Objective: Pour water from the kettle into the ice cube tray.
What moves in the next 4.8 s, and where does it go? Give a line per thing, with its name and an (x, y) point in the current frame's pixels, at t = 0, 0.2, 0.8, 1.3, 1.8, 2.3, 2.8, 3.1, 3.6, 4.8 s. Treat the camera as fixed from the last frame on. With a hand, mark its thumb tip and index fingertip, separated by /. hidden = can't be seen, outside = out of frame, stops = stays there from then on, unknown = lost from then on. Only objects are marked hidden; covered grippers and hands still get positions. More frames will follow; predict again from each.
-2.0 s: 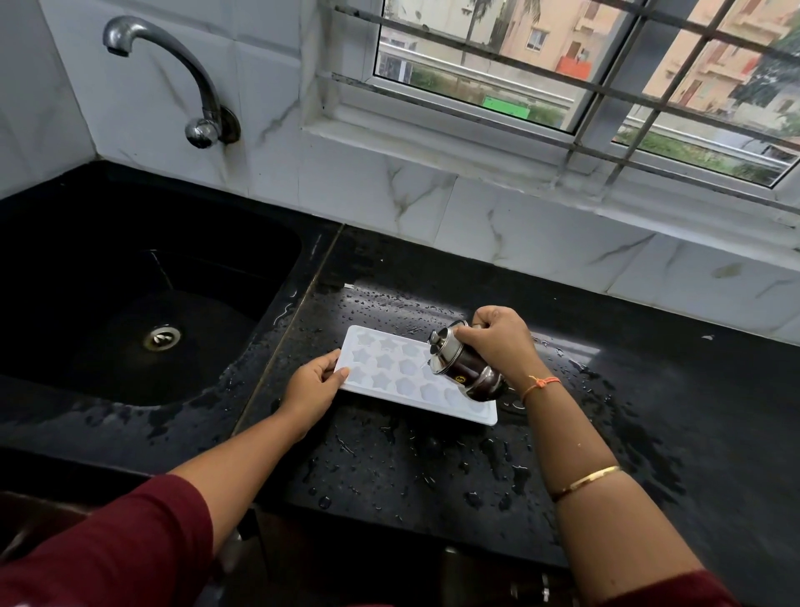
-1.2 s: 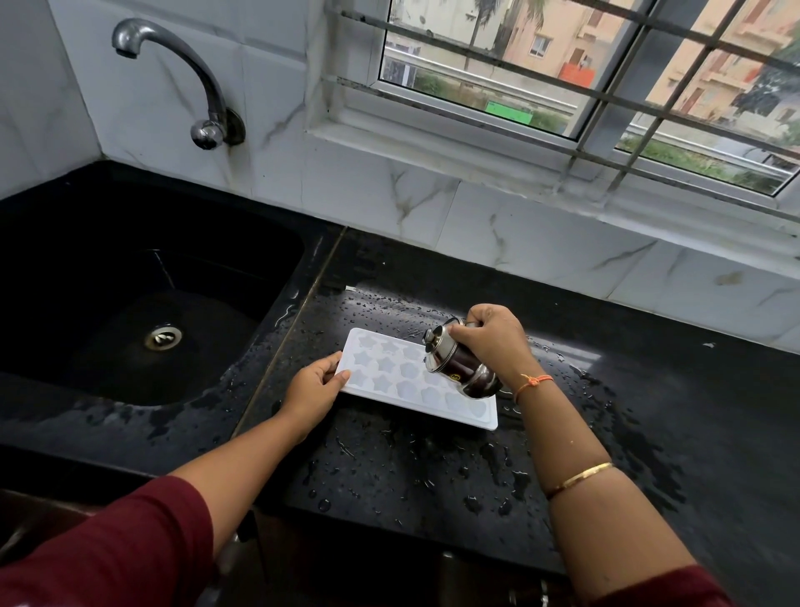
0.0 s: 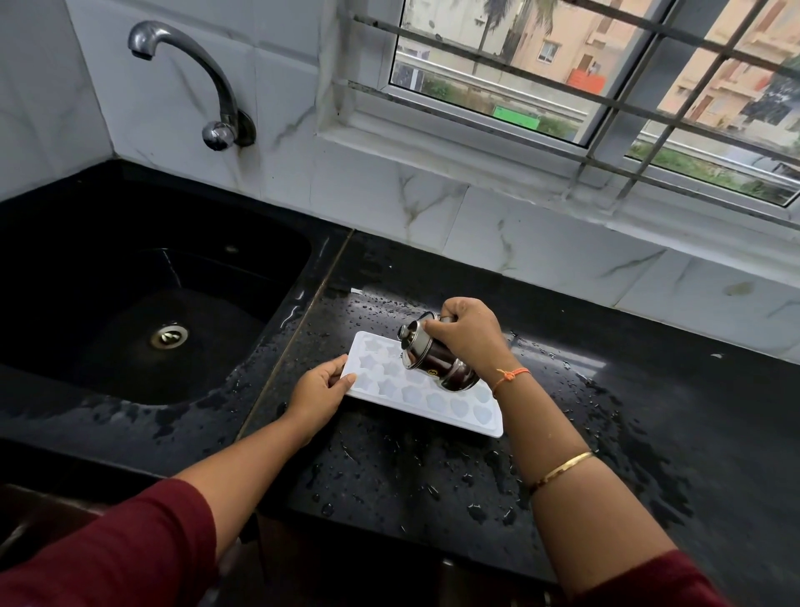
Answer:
small steel kettle: (438, 355) (438, 354) (436, 351) (413, 345) (410, 340) (412, 340) (407, 358) (407, 356) (405, 360) (432, 365)
right hand: (430, 321)/(448, 328) (429, 320)/(450, 328) (430, 316)/(451, 323) (404, 314)/(424, 321) (403, 308)/(419, 318) (406, 307)/(425, 317) (397, 330)/(420, 334) (394, 326)/(417, 334) (392, 331)/(415, 336) (416, 338)/(442, 339)

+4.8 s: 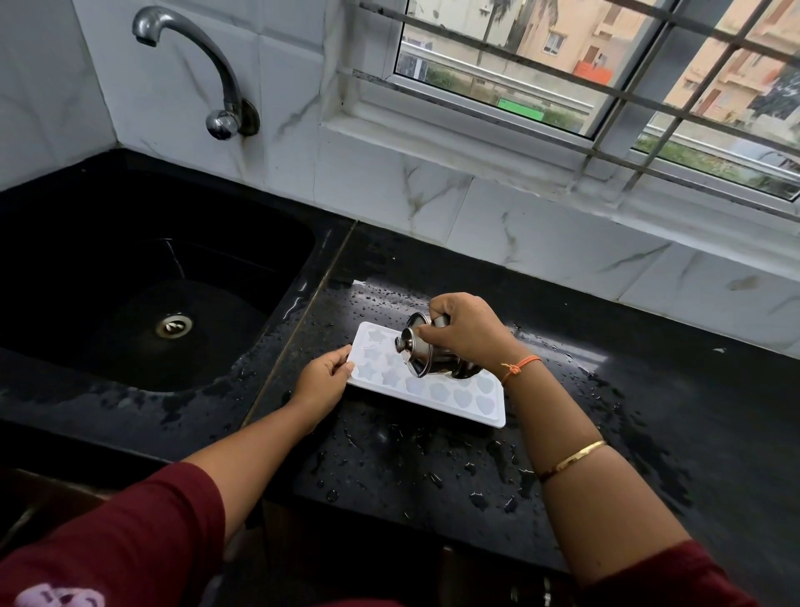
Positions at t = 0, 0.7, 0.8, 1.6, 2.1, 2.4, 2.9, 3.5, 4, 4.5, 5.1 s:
small steel kettle: (436, 354) (436, 357) (438, 358) (460, 365) (461, 364) (473, 367) (492, 375) (496, 374) (513, 380) stops
right hand: (421, 328)/(447, 329) (422, 331)/(450, 331) (424, 331)/(454, 332) (441, 338)/(469, 339) (444, 338)/(470, 337) (457, 338)/(486, 337) (469, 346)/(494, 347) (473, 344)/(502, 345) (492, 342)/(521, 348) (482, 344)/(509, 350) (486, 347)/(512, 351)

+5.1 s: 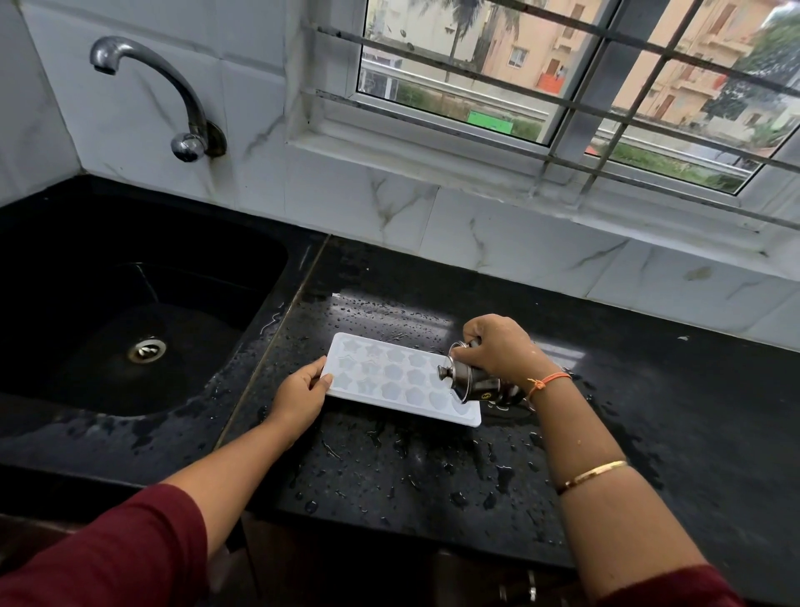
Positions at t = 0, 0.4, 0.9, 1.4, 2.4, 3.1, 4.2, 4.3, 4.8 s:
small steel kettle: (481, 383) (494, 380) (498, 382) (499, 383) (524, 377) (516, 372) stops
right hand: (455, 347)/(477, 349) (469, 345)/(491, 349) (470, 347)/(485, 352) (468, 348)/(482, 352) (545, 344)/(553, 369) (537, 375)/(533, 396) (471, 400)/(477, 399) stops

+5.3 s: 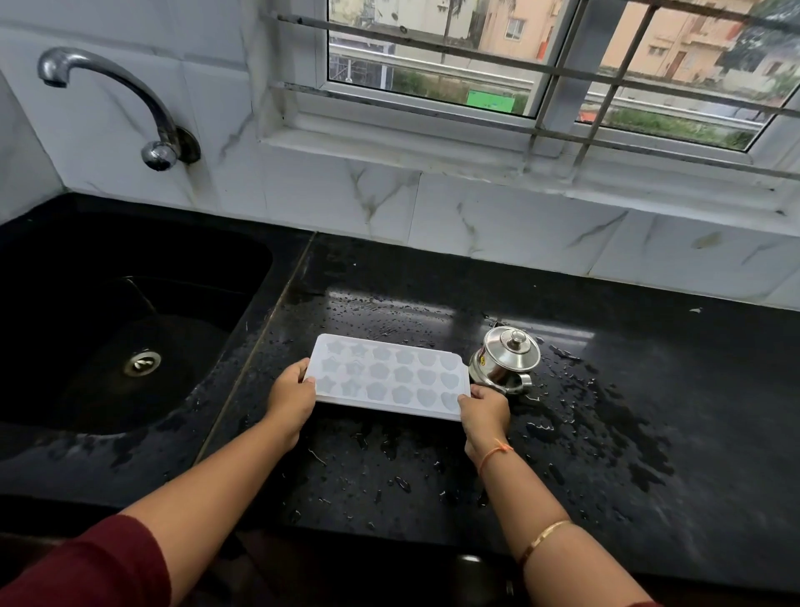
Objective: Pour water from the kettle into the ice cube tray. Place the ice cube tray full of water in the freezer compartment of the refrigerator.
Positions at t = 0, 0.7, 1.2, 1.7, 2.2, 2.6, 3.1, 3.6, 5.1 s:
white ice cube tray: (389, 377) (387, 385) (382, 412) (387, 442) (472, 516) outside outside outside hidden
left hand: (309, 378)/(310, 359) (304, 388)/(309, 367) (295, 409)/(310, 384) (297, 430)/(316, 402) (380, 456)/(399, 441) (501, 535)/(527, 529) outside outside unknown
right hand: (461, 403)/(458, 400) (457, 415)/(451, 404) (457, 455)/(452, 446) (469, 509)/(468, 503) outside/(569, 601) outside outside unknown

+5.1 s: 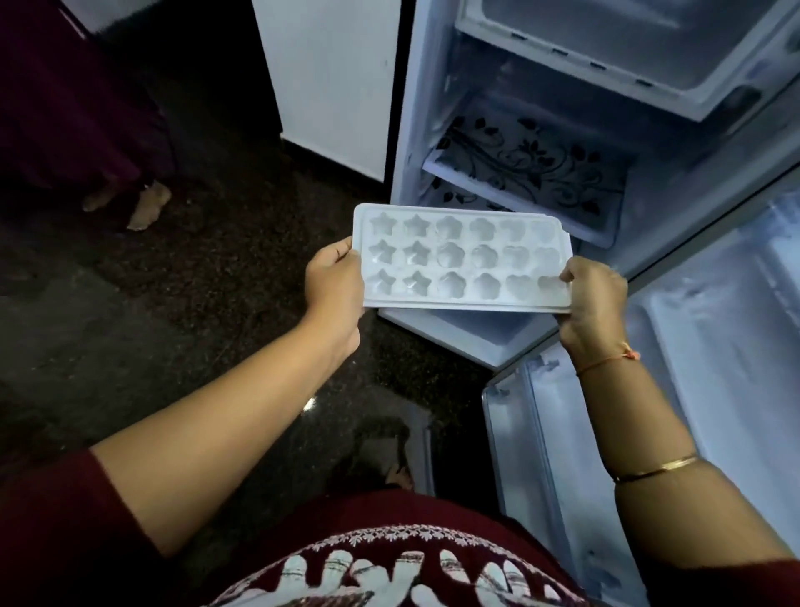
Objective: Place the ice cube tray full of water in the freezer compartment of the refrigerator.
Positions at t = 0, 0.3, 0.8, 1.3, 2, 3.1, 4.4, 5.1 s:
white ice cube tray: (461, 258) (508, 214) (559, 124) (585, 63) (590, 50) (594, 30) (591, 22) (591, 22)
left hand: (363, 253)/(376, 235) (417, 196)/(436, 181) (455, 81)/(477, 64) (495, 21)/(517, 11) (511, 3)/(520, 10) outside (516, 17)/outside (508, 118)/(515, 99)
right hand: (563, 275)/(580, 274) (605, 242)/(622, 236) (644, 143)/(661, 134) (657, 77)/(668, 65) (660, 61)/(665, 65) (669, 43)/(659, 49) (641, 62)/(666, 52) (600, 144)/(606, 147)

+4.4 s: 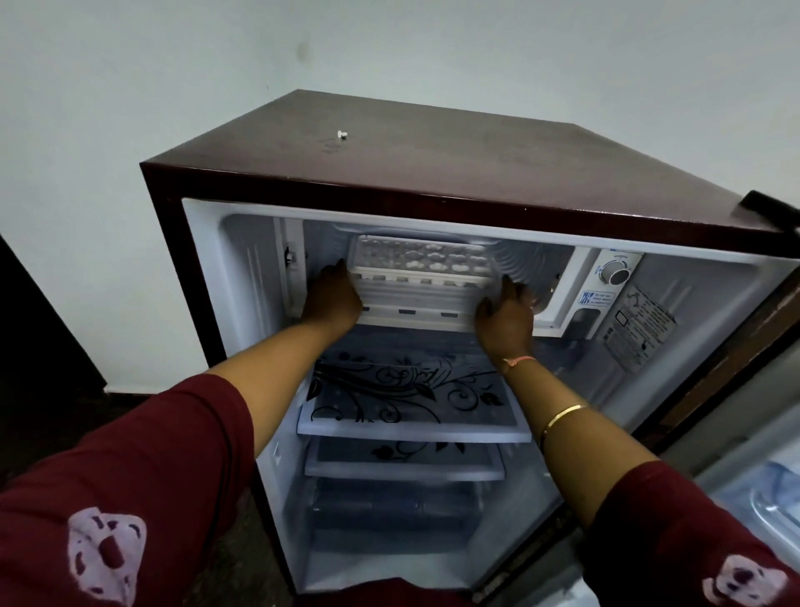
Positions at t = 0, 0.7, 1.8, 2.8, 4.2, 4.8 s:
left hand: (348, 289)/(339, 261) (386, 415)/(382, 379) outside unknown
right hand: (484, 303)/(498, 285) (502, 420)/(504, 410) outside unknown

